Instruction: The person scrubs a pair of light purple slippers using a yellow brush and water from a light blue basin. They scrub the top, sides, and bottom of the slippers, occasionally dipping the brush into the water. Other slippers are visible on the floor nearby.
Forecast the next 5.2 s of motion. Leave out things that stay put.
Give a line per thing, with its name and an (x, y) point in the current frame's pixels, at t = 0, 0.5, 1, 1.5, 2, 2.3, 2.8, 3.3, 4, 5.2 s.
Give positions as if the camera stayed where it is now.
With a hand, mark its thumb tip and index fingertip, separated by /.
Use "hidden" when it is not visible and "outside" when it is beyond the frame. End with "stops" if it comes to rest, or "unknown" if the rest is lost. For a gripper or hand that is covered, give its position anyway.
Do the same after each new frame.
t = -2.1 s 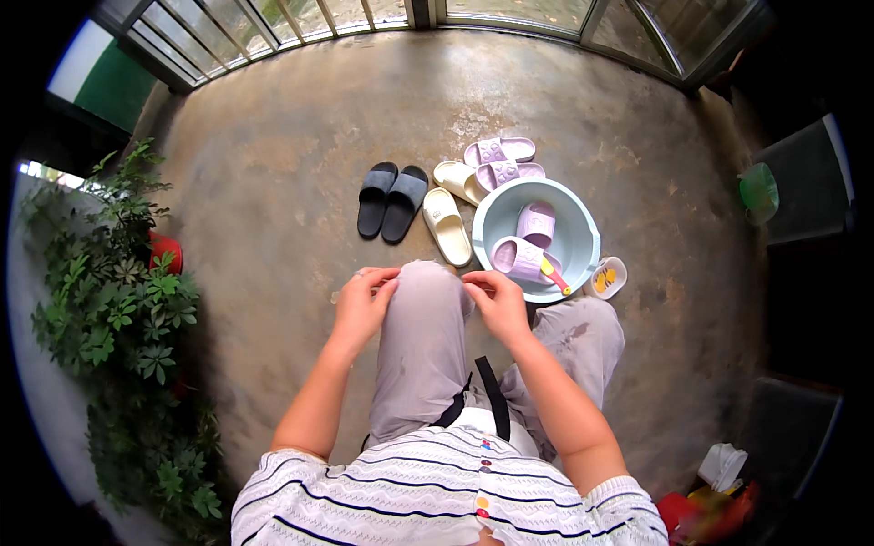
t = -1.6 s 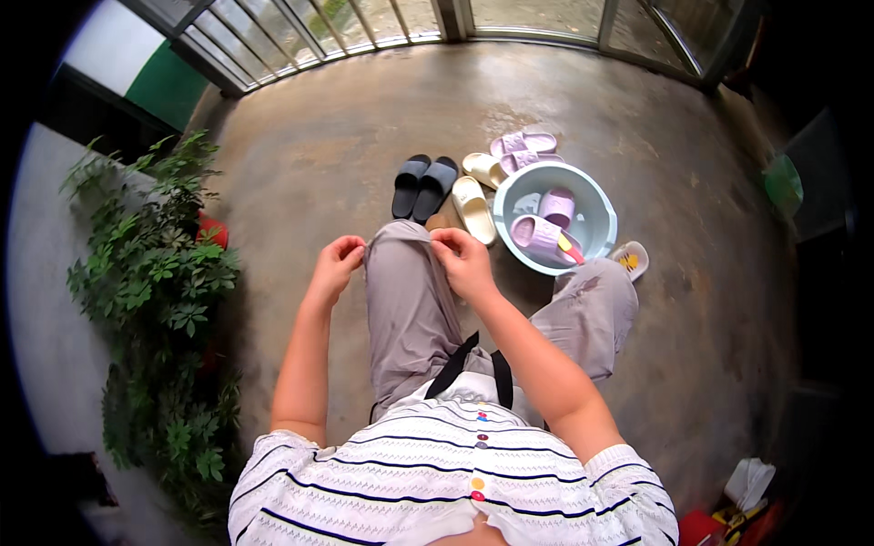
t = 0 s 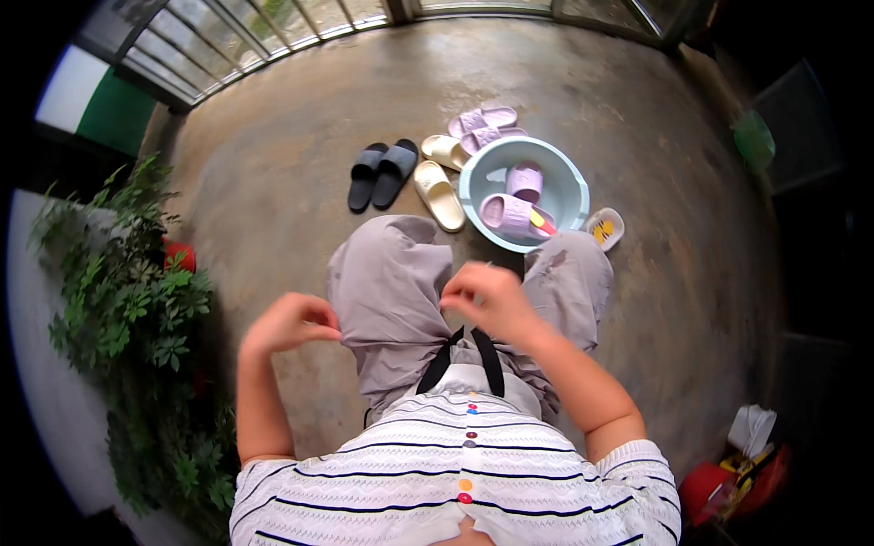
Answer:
light purple slipper: (515, 216) (515, 216) (520, 217) (528, 197) (537, 202) (533, 193) (530, 193) (529, 189) (537, 193) (534, 185)
yellow scrub brush with red handle: (542, 224) (542, 224) (547, 218) (548, 180) (542, 192) (551, 187) (568, 186) (547, 191) (547, 186) (561, 185)
left hand: (338, 340)/(334, 329) (481, 203)/(482, 191) (500, 207)/(508, 201) (508, 198)/(510, 187) (515, 203)/(519, 189) (512, 198)/(514, 185) (507, 193)/(512, 186) (507, 212)/(530, 170) (515, 213)/(526, 182) (511, 205)/(523, 175)
right hand: (447, 306)/(451, 297) (558, 225)/(556, 218) (549, 228)/(546, 216) (551, 187)/(552, 182) (543, 197)/(545, 191) (551, 193)/(553, 189) (572, 194)/(572, 191) (541, 192)/(543, 192) (549, 192)/(550, 189) (566, 191)/(568, 190)

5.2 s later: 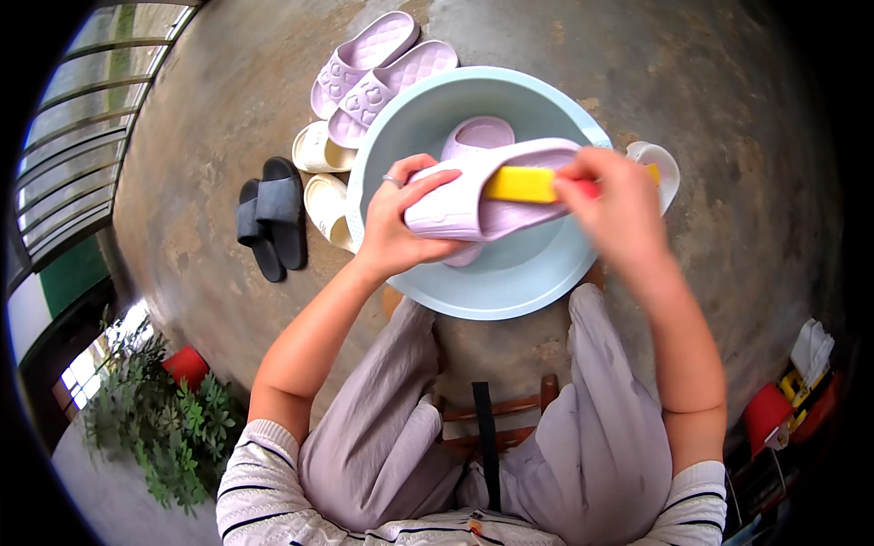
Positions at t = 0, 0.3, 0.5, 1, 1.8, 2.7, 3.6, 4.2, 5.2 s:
light purple slipper: (489, 191) (426, 150) (460, 146) (487, 161) (507, 172) (468, 201) (459, 200) (461, 199) (470, 176)
yellow scrub brush with red handle: (549, 187) (589, 177) (564, 179) (551, 175) (463, 139) (470, 198) (497, 220) (491, 206) (498, 208)
left hand: (455, 245)/(457, 175) (415, 196)/(413, 156) (431, 195)/(427, 128) (452, 209)/(443, 185) (467, 213)/(372, 119) (403, 125)/(478, 120) (408, 129)/(477, 134) (411, 125)/(481, 128) (395, 121)/(487, 113)
right hand: (565, 187)/(569, 181) (602, 182)/(606, 175) (575, 182)/(576, 173) (569, 176)/(565, 162) (531, 170)/(514, 150) (484, 239)/(478, 211) (511, 252)/(511, 231) (500, 234)/(502, 214) (496, 244)/(491, 216)

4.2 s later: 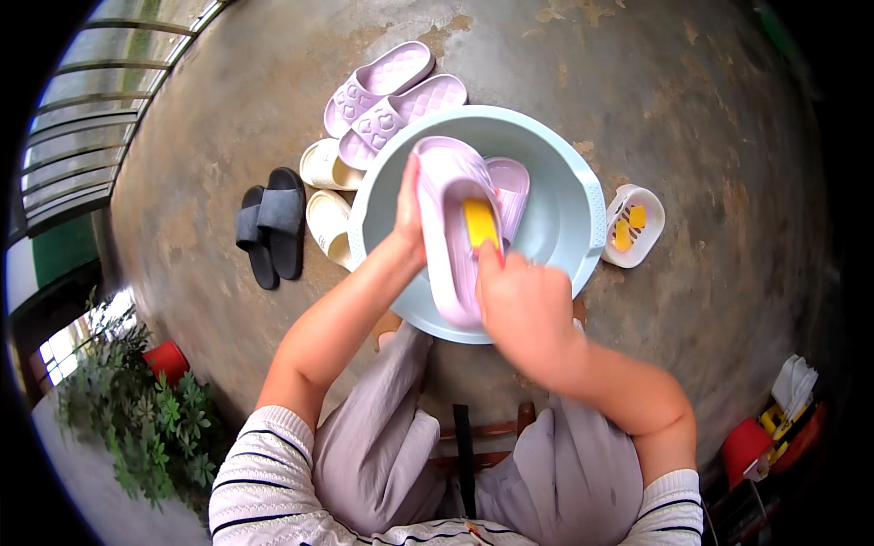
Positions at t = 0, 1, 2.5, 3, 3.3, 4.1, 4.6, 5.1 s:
light purple slipper: (457, 228) (469, 208) (515, 233) (462, 206) (454, 208) (432, 203) (467, 236) (476, 206)
yellow scrub brush with red handle: (485, 236) (492, 238) (505, 179) (521, 240) (516, 242) (521, 269) (512, 261) (485, 241)
left hand: (418, 154)/(482, 164) (407, 151)/(489, 151) (475, 201)/(488, 211) (420, 171)/(434, 182) (407, 168)/(422, 177) (367, 156)/(389, 161) (418, 162)/(440, 168) (417, 153)/(439, 160)
right hand: (491, 262)/(494, 244) (487, 272)/(485, 246) (524, 258)/(526, 242) (536, 281)/(530, 257) (532, 278)/(520, 240) (545, 312)/(531, 275) (529, 302)/(521, 263) (507, 285)/(494, 245)

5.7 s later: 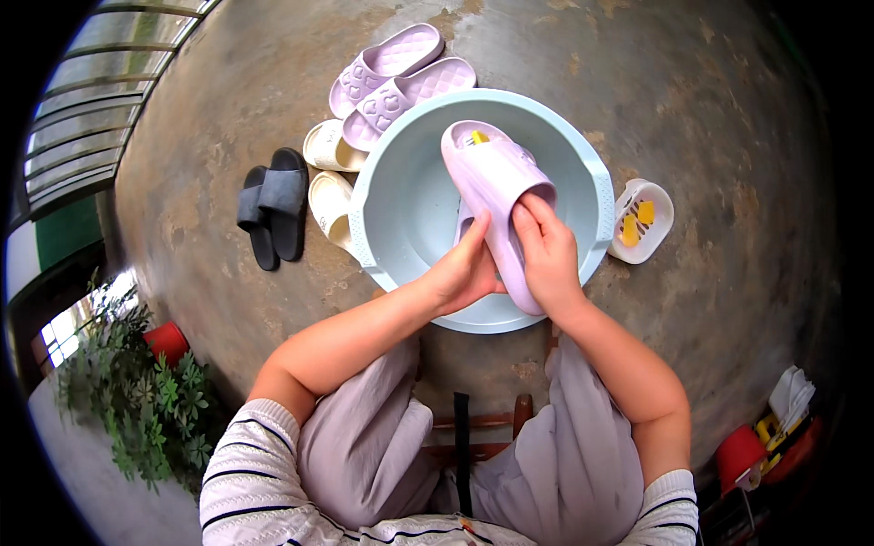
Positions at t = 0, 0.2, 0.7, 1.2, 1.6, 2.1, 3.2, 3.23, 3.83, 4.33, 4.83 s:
light purple slipper: (500, 202) (483, 184) (469, 229) (481, 218) (471, 213) (483, 205) (488, 214) (488, 213) (494, 207) (494, 211) (471, 213)
yellow scrub brush with red handle: (483, 142) (505, 208) (495, 298) (513, 220) (512, 250) (517, 207) (544, 167) (535, 171) (501, 223) (567, 158) (531, 144)
left hand: (479, 203)/(518, 207) (453, 188)/(504, 181) (416, 177)/(499, 192) (444, 166)/(500, 180) (452, 165)/(488, 186) (473, 235)/(462, 180) (456, 235)/(467, 196) (454, 234)/(465, 195) (455, 233)/(469, 195) (449, 234)/(463, 195) (435, 235)/(440, 193)
right hand: (521, 209)/(512, 193) (519, 229)/(503, 213) (523, 341)/(510, 303) (520, 255)/(520, 223) (540, 287)/(530, 257) (541, 253)/(524, 211) (543, 195)/(538, 163) (535, 209)/(528, 176) (520, 236)/(510, 203) (553, 194)/(559, 156) (520, 186)/(525, 144)

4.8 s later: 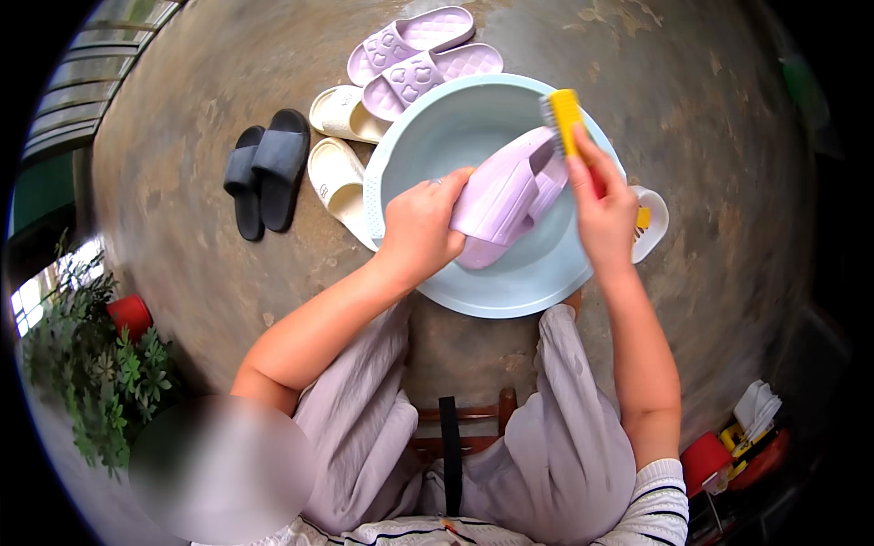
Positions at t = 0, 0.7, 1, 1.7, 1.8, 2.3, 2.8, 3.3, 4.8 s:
light purple slipper: (500, 195) (524, 178) (492, 152) (480, 225) (477, 205) (459, 211) (485, 226) (482, 232) (492, 231)
yellow scrub brush with red handle: (574, 136) (637, 164) (564, 232) (519, 242) (522, 228) (499, 261) (548, 193) (532, 214) (551, 212)
left hand: (459, 213)/(473, 170) (503, 192)/(508, 187) (507, 175)/(503, 163) (490, 189)/(492, 164) (479, 189)/(474, 164) (457, 201)/(454, 188) (485, 178)/(492, 194) (477, 183)/(491, 204) (482, 161)/(504, 196)
right hand: (557, 174)/(566, 136) (591, 183)/(645, 159) (554, 253)/(577, 202) (521, 268)/(526, 224) (518, 256)/(524, 215) (505, 281)/(500, 246) (535, 242)/(529, 205) (539, 251)/(527, 217) (557, 237)/(552, 200)

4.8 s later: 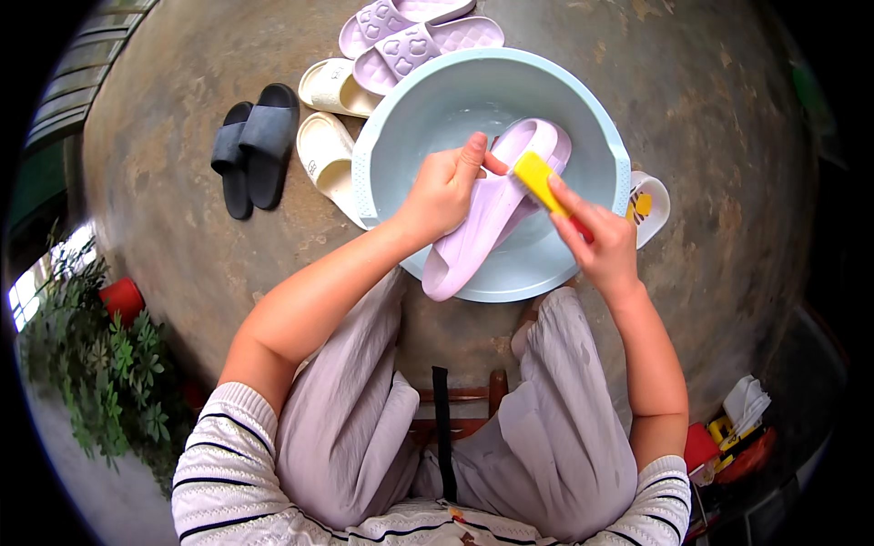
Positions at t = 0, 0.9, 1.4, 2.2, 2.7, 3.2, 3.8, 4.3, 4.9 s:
light purple slipper: (486, 212) (459, 184) (489, 207) (497, 216) (476, 186) (470, 173) (520, 187) (496, 201) (481, 210)
yellow scrub brush with red handle: (549, 194) (505, 116) (524, 155) (574, 136) (495, 254) (547, 214) (572, 116) (545, 154) (552, 183)
left hand: (477, 138)/(499, 174) (460, 185)/(444, 154) (491, 160)/(502, 166) (490, 187)/(502, 184) (471, 142)/(479, 144) (446, 122)/(454, 129) (534, 203)/(517, 137) (528, 190)/(498, 154) (509, 207)/(493, 160)
right hand: (554, 220)/(551, 181) (510, 143)/(508, 110) (533, 189)/(527, 154) (566, 187)/(569, 146) (503, 263)/(498, 227) (522, 262)/(549, 199) (564, 173)/(573, 128) (558, 184)/(551, 146) (577, 208)/(554, 178)

